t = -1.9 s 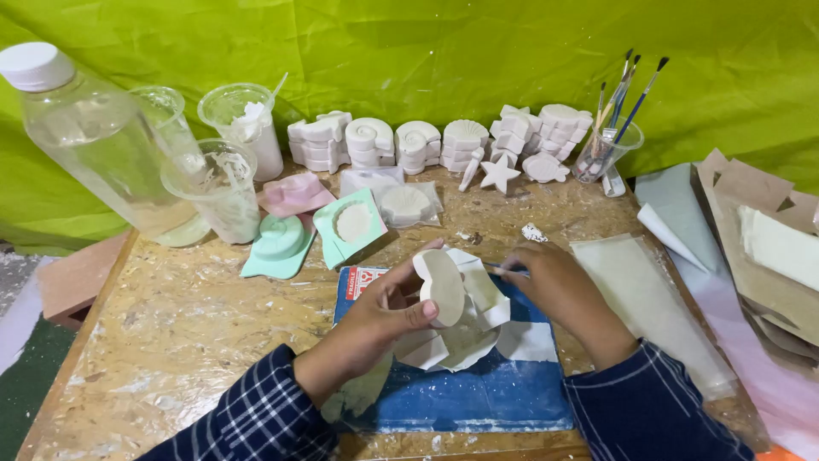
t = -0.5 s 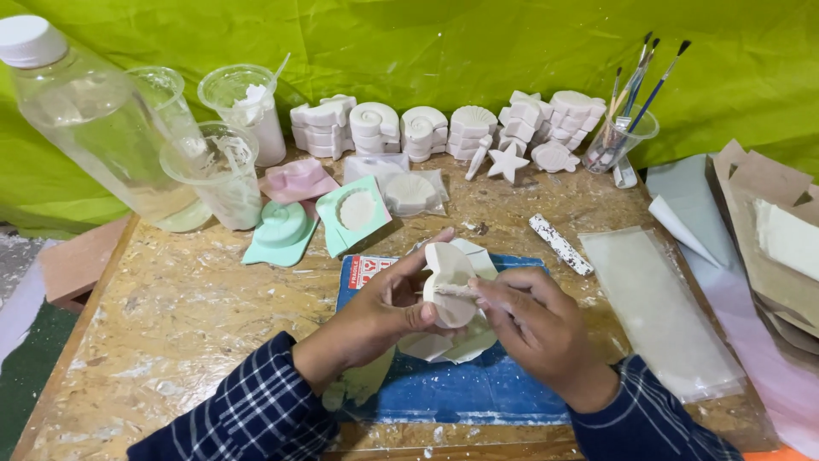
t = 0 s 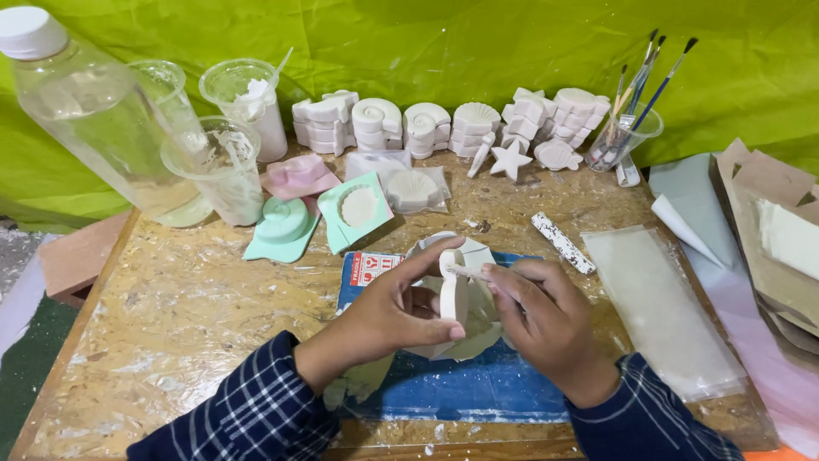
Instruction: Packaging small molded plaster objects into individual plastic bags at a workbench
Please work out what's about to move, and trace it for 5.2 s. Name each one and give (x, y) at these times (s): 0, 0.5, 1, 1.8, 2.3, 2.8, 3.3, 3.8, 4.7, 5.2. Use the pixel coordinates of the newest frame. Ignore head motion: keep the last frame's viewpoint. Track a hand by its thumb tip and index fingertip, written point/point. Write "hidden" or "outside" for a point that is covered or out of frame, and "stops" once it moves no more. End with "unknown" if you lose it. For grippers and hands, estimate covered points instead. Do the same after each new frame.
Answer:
white spiral plaster shell: (452, 291) (442, 284) (445, 278) (440, 274) (441, 273) (460, 294) (479, 284) (463, 289) (459, 288) (455, 283)
left hand: (461, 334)/(465, 241) (457, 323)/(456, 229) (460, 333)/(450, 220) (453, 306)/(447, 224) (452, 315)/(450, 229) (463, 347)/(468, 256) (472, 359)/(454, 234) (467, 324)/(463, 260) (467, 327)/(453, 244) (465, 316)/(463, 247)
right hand: (497, 284)/(491, 264) (493, 290)/(490, 268) (495, 292)/(491, 271) (493, 293)/(489, 271) (493, 296)/(489, 274) (473, 336)/(476, 264) (482, 320)/(485, 249) (495, 299)/(489, 252) (496, 283)/(492, 261) (494, 280)/(489, 260)

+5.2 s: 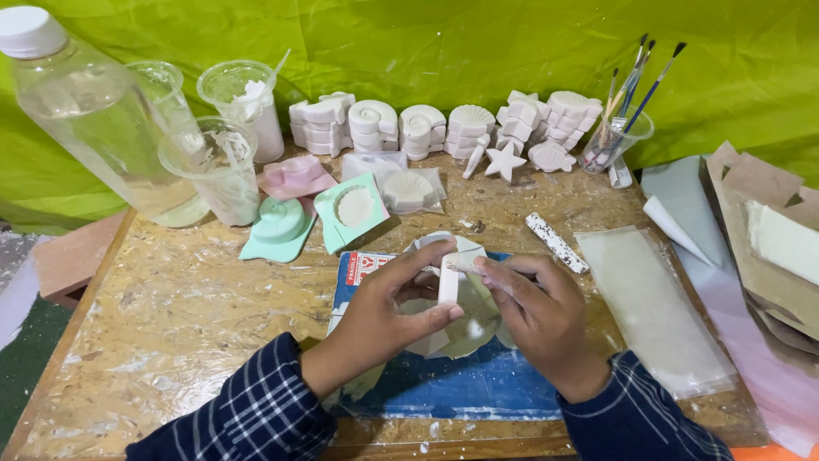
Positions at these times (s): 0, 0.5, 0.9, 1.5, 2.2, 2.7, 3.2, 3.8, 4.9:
white spiral plaster shell: (449, 280) (447, 279) (445, 277) (437, 268) (442, 274) stops
flat wooden stick: (482, 266) (484, 268) (482, 273) (484, 284) (483, 276) (483, 262) (482, 271) (485, 284) (481, 278)
left hand: (459, 314)/(457, 245) (460, 318)/(449, 241) (458, 319)/(446, 244) (459, 296)/(445, 228) (451, 318)/(440, 239) (465, 301)/(455, 225) (456, 315)/(451, 240) (454, 303)/(443, 238) (455, 321)/(444, 230)
right hand: (488, 279)/(483, 258) (491, 276)/(480, 261) (491, 280)/(476, 262) (485, 286)/(466, 272) (491, 283)/(476, 265) (493, 274)/(480, 254) (494, 279)/(478, 259) (489, 287)/(472, 268) (488, 283)/(473, 265)

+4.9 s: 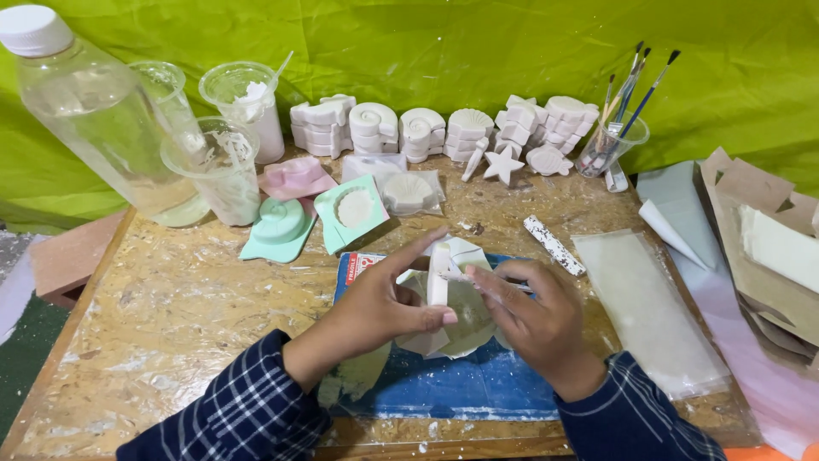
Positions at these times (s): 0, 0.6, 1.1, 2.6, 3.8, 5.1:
white spiral plaster shell: (439, 275) (429, 256) (439, 261) (445, 269) (425, 253) (443, 284)
flat wooden stick: (480, 279) (469, 290) (508, 248) hidden (533, 259) (533, 259)
left hand: (454, 321)/(443, 231) (439, 303)/(432, 208) (435, 286)/(444, 240) (424, 275)/(446, 251) (416, 268)/(422, 246) (437, 301)/(437, 277)
right hand: (486, 284)/(471, 266) (477, 300)/(471, 276) (514, 248)/(514, 219) (465, 299)/(474, 226) (461, 334)/(438, 280) (458, 317)/(465, 245)

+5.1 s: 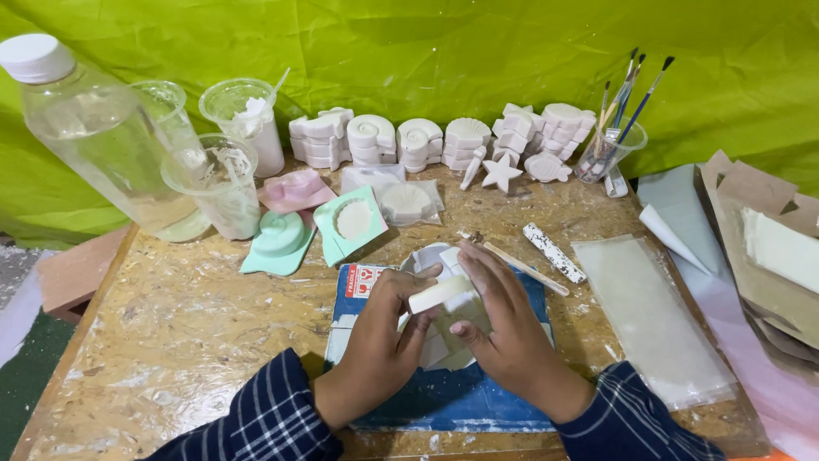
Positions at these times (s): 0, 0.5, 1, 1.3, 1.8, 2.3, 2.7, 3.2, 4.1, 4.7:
white spiral plaster shell: (440, 293) (438, 310) (439, 308) (443, 318) (432, 303) (420, 307) (413, 296) (422, 316) (460, 298) (436, 276)
left hand: (434, 311)/(434, 287) (439, 318)/(437, 300) (441, 321)/(427, 309) (445, 323)/(437, 311) (431, 314)/(431, 288) (424, 317)/(417, 301) (424, 302)/(412, 292) (423, 317)/(414, 304) (423, 300)/(439, 260) (420, 278)/(445, 262)
right hand: (455, 326)/(461, 254) (448, 331)/(450, 292) (450, 331)/(457, 262) (454, 322)/(441, 299) (445, 337)/(447, 262) (432, 371)/(445, 273) (429, 338)/(445, 266) (442, 328)/(442, 266) (493, 280)/(488, 265) (447, 352)/(419, 285)

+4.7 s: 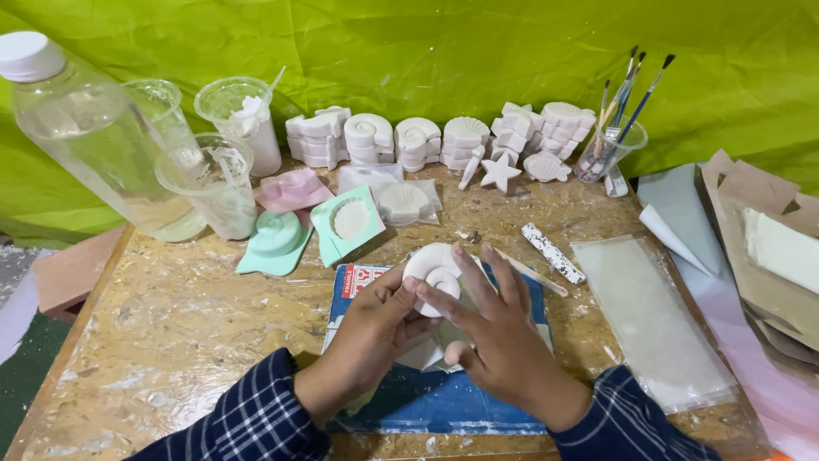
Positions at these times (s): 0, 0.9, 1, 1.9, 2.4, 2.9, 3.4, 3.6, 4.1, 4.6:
white spiral plaster shell: (434, 277) (451, 295) (455, 292) (442, 295) (429, 283) (425, 282) (429, 288) (431, 278) (424, 272) (418, 266)
clear plastic bag: (650, 320) (650, 320) (650, 320) (650, 320) (637, 295) (633, 301) (522, 275) (506, 273) (460, 273) (474, 262)
left hand: (418, 279)/(443, 263) (448, 318)/(445, 300) (446, 318)/(443, 300) (439, 303)/(446, 281) (427, 292)/(430, 268) (416, 284)/(413, 236) (409, 285)/(454, 299) (424, 283)/(435, 297) (427, 293)/(432, 291) (416, 283)/(424, 283)
right hand: (444, 355)/(417, 286) (469, 314)/(454, 261) (483, 286)/(467, 257) (530, 244)/(541, 217) (595, 312)/(596, 302) (633, 283)/(620, 269) (487, 326)/(458, 314) (483, 328)/(451, 320) (499, 288)/(501, 232) (550, 259)/(545, 227)

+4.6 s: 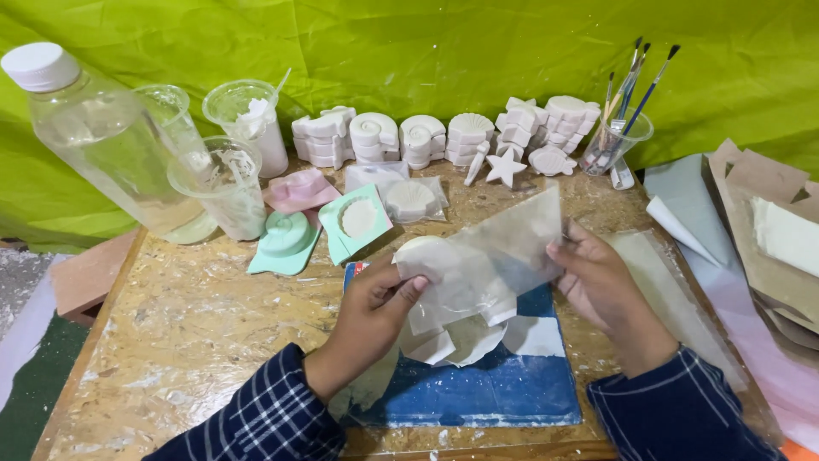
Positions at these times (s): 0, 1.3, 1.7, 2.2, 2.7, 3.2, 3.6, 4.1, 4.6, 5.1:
white spiral plaster shell: (427, 262) (438, 287) (435, 273) (456, 295) (502, 205) (507, 213) (478, 250) stops
clear plastic bag: (482, 257) (476, 351) (458, 349) (449, 375) (438, 356) (438, 354) (436, 366) (425, 363) (436, 360) (433, 361)
left hand: (425, 279)/(433, 279) (415, 261)/(454, 281) (448, 294)/(426, 315) (469, 329)/(461, 323) (441, 290)/(437, 267) (436, 291)/(440, 281) (441, 304)/(449, 301) (430, 295)/(441, 296) (443, 319)/(448, 320) (453, 325)/(439, 303)
right hand: (557, 254)/(551, 222) (496, 266)/(498, 278) (458, 276)/(464, 281) (468, 305)/(442, 270) (516, 211)/(509, 189) (513, 225)/(519, 179) (484, 262)/(491, 223) (497, 259)/(503, 216) (489, 261)/(501, 223) (489, 268)/(499, 233)

